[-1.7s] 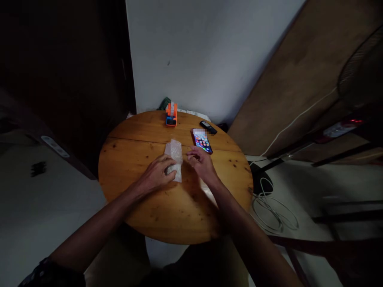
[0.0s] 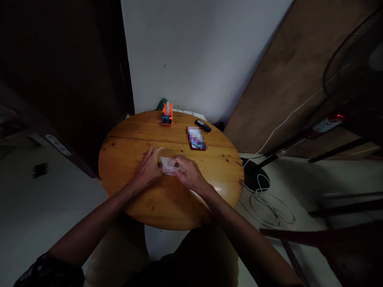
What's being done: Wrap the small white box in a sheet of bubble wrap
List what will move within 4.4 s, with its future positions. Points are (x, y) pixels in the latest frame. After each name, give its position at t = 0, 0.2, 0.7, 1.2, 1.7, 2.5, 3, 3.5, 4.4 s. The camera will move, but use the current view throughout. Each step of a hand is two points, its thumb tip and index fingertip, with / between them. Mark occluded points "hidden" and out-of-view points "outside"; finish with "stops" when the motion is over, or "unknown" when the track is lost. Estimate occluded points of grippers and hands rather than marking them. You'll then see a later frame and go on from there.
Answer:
sheet of bubble wrap: (169, 166) (167, 167) (165, 169) (169, 159) (169, 158) (169, 159) stops
left hand: (166, 165)/(164, 150) (163, 171)/(171, 161) (164, 172)/(170, 161) (171, 162)/(172, 153) (171, 155)/(169, 152) (171, 154)/(170, 151) (168, 153)/(168, 155) stops
right hand: (173, 169)/(171, 168) (174, 171)/(169, 169) (175, 172)/(167, 168) (171, 156)/(172, 155) (171, 153)/(170, 151) (170, 150)/(168, 151) (170, 156)/(166, 158) (172, 160)/(167, 159) (176, 156)/(170, 157)

